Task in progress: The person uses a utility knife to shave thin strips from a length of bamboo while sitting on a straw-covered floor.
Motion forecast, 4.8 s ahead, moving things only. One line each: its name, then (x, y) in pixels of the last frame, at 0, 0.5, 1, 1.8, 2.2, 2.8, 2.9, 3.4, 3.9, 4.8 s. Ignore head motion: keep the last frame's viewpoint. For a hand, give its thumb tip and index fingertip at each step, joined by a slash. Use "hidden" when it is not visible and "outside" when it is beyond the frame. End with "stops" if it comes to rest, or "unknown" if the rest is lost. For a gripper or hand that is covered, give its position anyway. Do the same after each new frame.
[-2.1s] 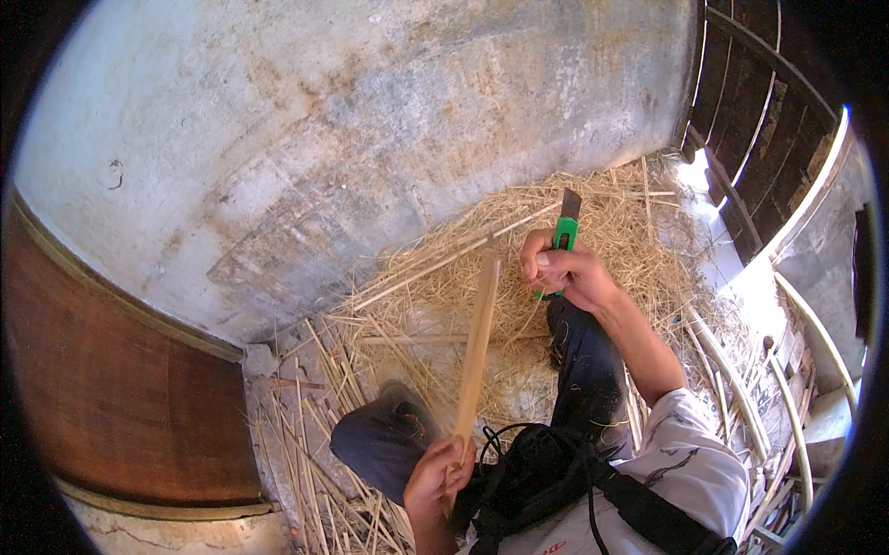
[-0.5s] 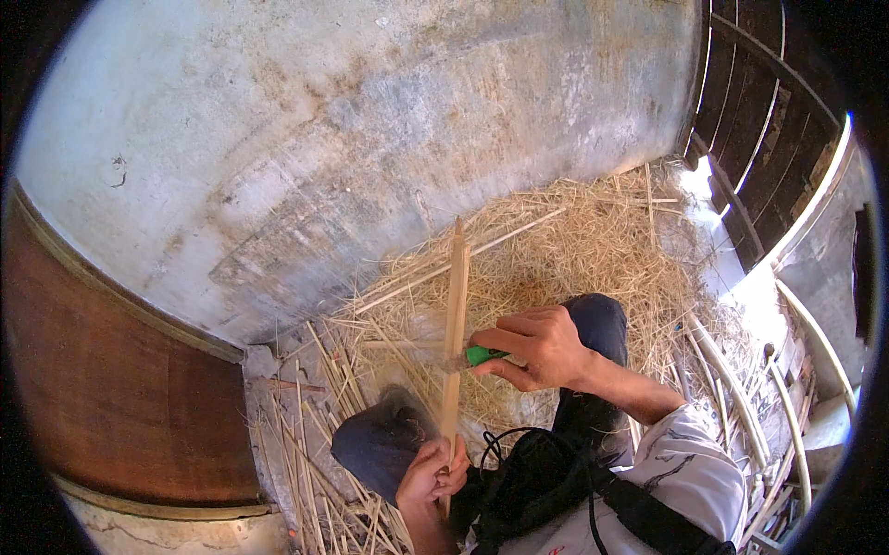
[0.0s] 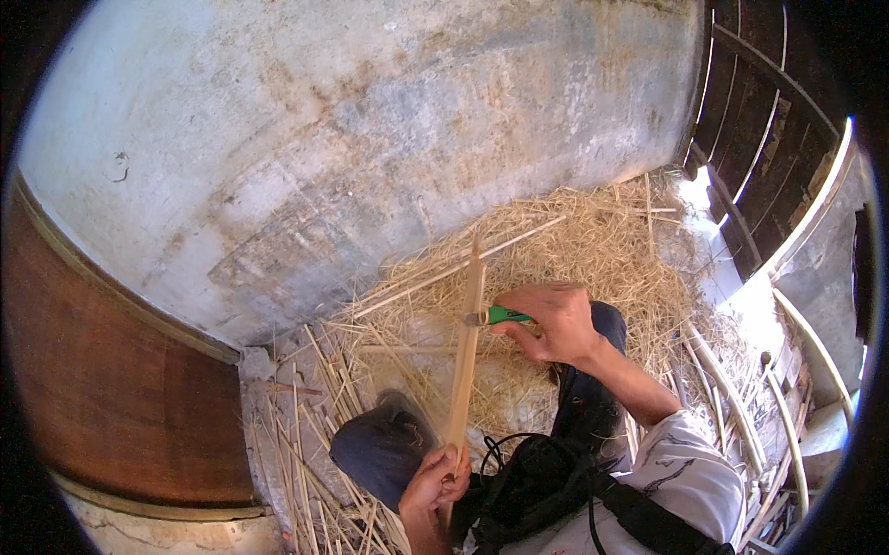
long flat bamboo strip: (465, 364) (498, 399) (478, 358) (501, 353) (466, 323) (468, 288) (467, 288) (466, 288) (460, 298) (460, 323)
green utility knife: (500, 316) (591, 193) (505, 328) (569, 256) (513, 322) (492, 369) (492, 368) (497, 360) (495, 352) (556, 266)
left hand: (448, 446)/(460, 469) (457, 475)/(459, 494) (463, 423)/(474, 438) (451, 453)/(450, 454) (440, 420)/(444, 425) (450, 412)/(452, 424) (451, 413)/(453, 426) (452, 420)/(455, 430) (446, 438)/(450, 448) (449, 453)/(454, 463)
right hand: (497, 332)/(501, 308) (577, 195)/(579, 201) (488, 333)/(484, 336) (553, 247)/(535, 262) (515, 324)/(505, 319) (495, 380)/(493, 361) (496, 379)/(494, 360) (501, 371)/(498, 348) (499, 362)/(495, 340) (529, 283)/(523, 277)

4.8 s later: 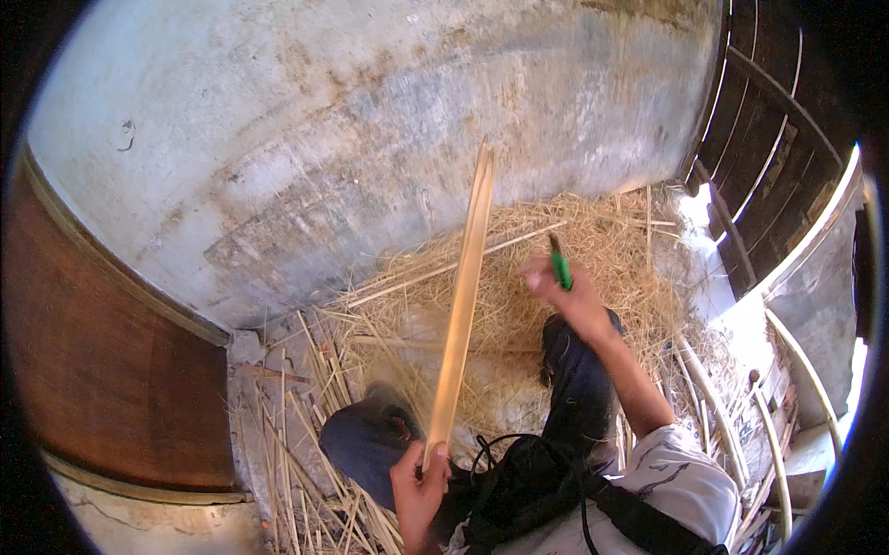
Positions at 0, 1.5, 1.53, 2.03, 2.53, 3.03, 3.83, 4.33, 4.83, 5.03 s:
long flat bamboo strip: (461, 316) (455, 261) (456, 261) (458, 264) (461, 278) (546, 300) (481, 281) (451, 268) (455, 264) (488, 272)
green utility knife: (560, 266) (484, 377) (485, 377) (491, 366) (501, 330) (559, 220) (510, 315) (491, 365) (489, 374) (522, 302)
left hand: (442, 447)/(446, 458) (449, 418)/(458, 422) (448, 417)/(458, 422) (446, 425)/(457, 435) (451, 440)/(458, 454) (468, 475)/(470, 486) (461, 417)/(449, 405) (451, 402)/(458, 401) (455, 406)/(462, 408) (467, 432)/(476, 434)
right hand: (532, 281)/(526, 275) (490, 386)/(488, 367) (490, 386)/(489, 367) (497, 373)/(496, 352) (502, 342)/(505, 320) (563, 232)/(557, 225) (472, 342)/(472, 339) (492, 378)/(489, 353) (495, 382)/(488, 357) (519, 319)/(522, 298)

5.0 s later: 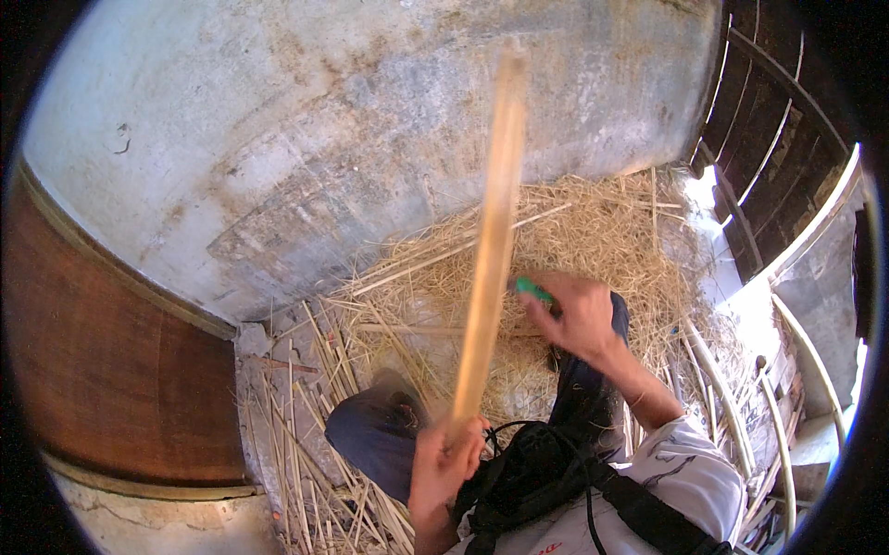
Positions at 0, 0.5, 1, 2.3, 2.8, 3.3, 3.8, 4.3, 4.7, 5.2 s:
long flat bamboo strip: (493, 257) (437, 258) (456, 265) (452, 312) (493, 299) (501, 291) (403, 289) (451, 270) (469, 278) (463, 292)
green utility knife: (528, 287) (506, 365) (495, 372) (508, 145) (467, 200) (440, 236) (463, 191) (504, 290) (515, 277) (509, 239)
left hand: (473, 421)/(482, 422) (466, 416)/(465, 423) (472, 418)/(471, 429) (467, 449)/(468, 458) (489, 430)/(489, 436) (488, 408)/(471, 403) (436, 421)/(438, 422) (450, 431)/(459, 456) (445, 436)/(462, 467) (444, 443)/(459, 472)
right hand: (525, 305)/(528, 283) (510, 375)/(498, 350) (501, 381)/(492, 355) (505, 157)/(506, 163) (482, 227)/(489, 222) (419, 233)/(425, 245) (464, 194)/(465, 207) (502, 308)/(497, 276) (512, 295)/(512, 264) (508, 250)/(508, 224)

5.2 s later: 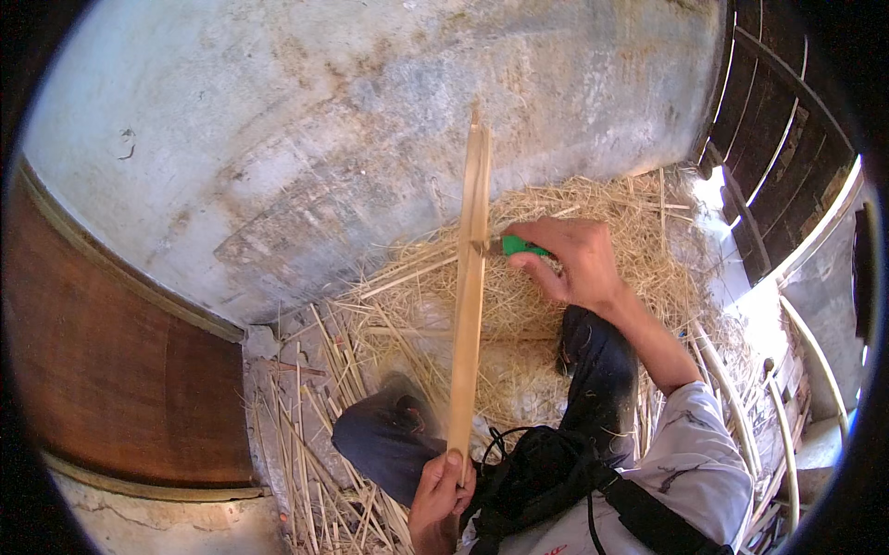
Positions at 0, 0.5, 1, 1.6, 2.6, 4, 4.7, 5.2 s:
long flat bamboo strip: (469, 298) (479, 330) (493, 319) (499, 317) (501, 333) (495, 332) (502, 332) (458, 337)
green utility knife: (515, 246) (565, 170) (568, 178) (578, 167) (572, 177) (554, 189) (593, 174) (614, 168)
left hand: (450, 449)/(465, 478) (454, 452)/(464, 477) (461, 444)/(469, 466) (460, 447)/(468, 466) (449, 452)/(455, 468) (455, 450)/(455, 451) (457, 449)/(460, 451) (434, 449)/(438, 459)
right hand: (514, 257)/(514, 231) (551, 168)/(560, 169) (536, 188)/(534, 180) (545, 171)/(542, 172) (541, 189)/(540, 188) (536, 207)/(538, 192) (559, 187)/(564, 175) (585, 179)/(583, 165)

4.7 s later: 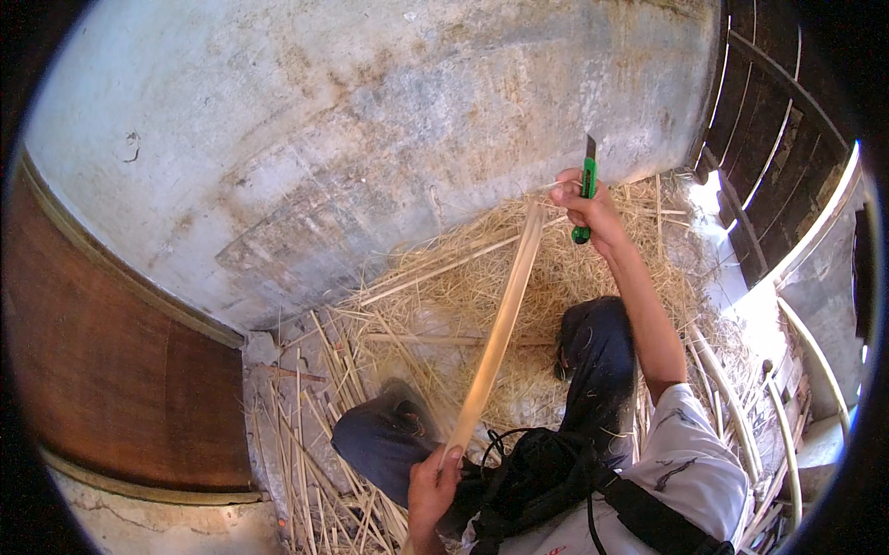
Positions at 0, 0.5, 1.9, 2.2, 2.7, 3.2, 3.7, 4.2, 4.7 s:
long flat bamboo strip: (500, 336) (457, 341) (503, 297) (473, 278) (487, 266) (486, 259) (487, 261) (486, 263) (489, 271)
green utility knife: (588, 180) (608, 174) (585, 211) (541, 254) (489, 353) (490, 348) (491, 342) (493, 333) (506, 291)
left hand: (457, 451)/(459, 453) (434, 450)/(438, 461) (412, 450)/(413, 449) (419, 423)/(431, 434) (436, 419)/(446, 427) (440, 421)/(445, 434) (440, 421)/(441, 433) (445, 430)/(440, 437) (442, 438)/(440, 450)
right hand: (554, 193)/(560, 181) (580, 185)/(578, 171) (555, 204)/(549, 218) (537, 262)/(534, 251) (490, 369)/(493, 343) (487, 364)/(494, 338) (489, 356)/(496, 331) (494, 340)/(501, 318) (505, 302)/(509, 282)

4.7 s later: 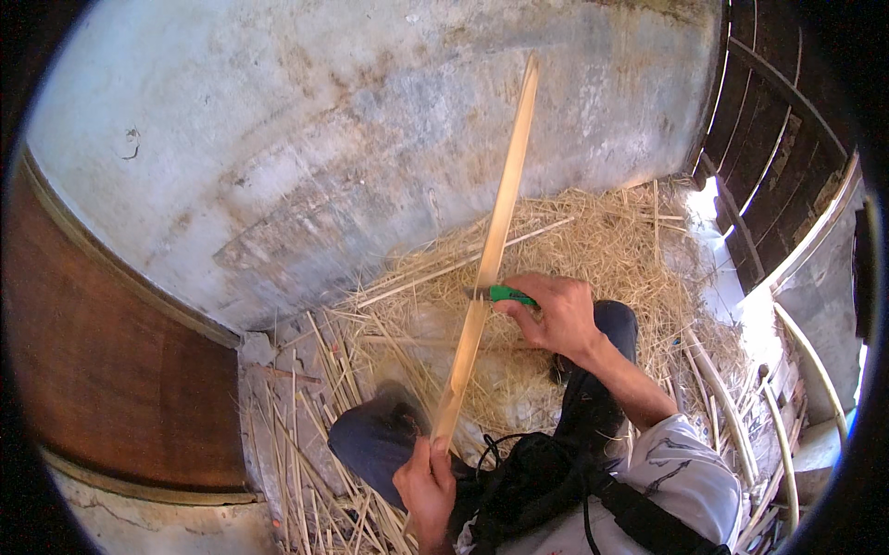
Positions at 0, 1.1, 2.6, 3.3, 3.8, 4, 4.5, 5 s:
long flat bamboo strip: (488, 275) (505, 296) (516, 273) (506, 298) (493, 299) (499, 311) (525, 304) (527, 288)
green utility knife: (504, 294) (551, 251) (557, 308) (521, 345) (515, 337) (535, 293) (559, 271) (557, 299)
left hand: (440, 441)/(437, 452) (431, 460)/(430, 471) (456, 421)/(460, 406) (459, 425)/(465, 426) (456, 431)/(461, 431) (457, 438)/(461, 440) (464, 443)/(477, 453) (479, 417)/(492, 420)
right hand: (503, 306)/(507, 286) (521, 257)/(520, 263) (545, 322)/(538, 309) (511, 364)/(513, 337) (510, 348)/(511, 325) (533, 299)/(537, 283) (542, 278)/(538, 286) (520, 312)/(520, 311)

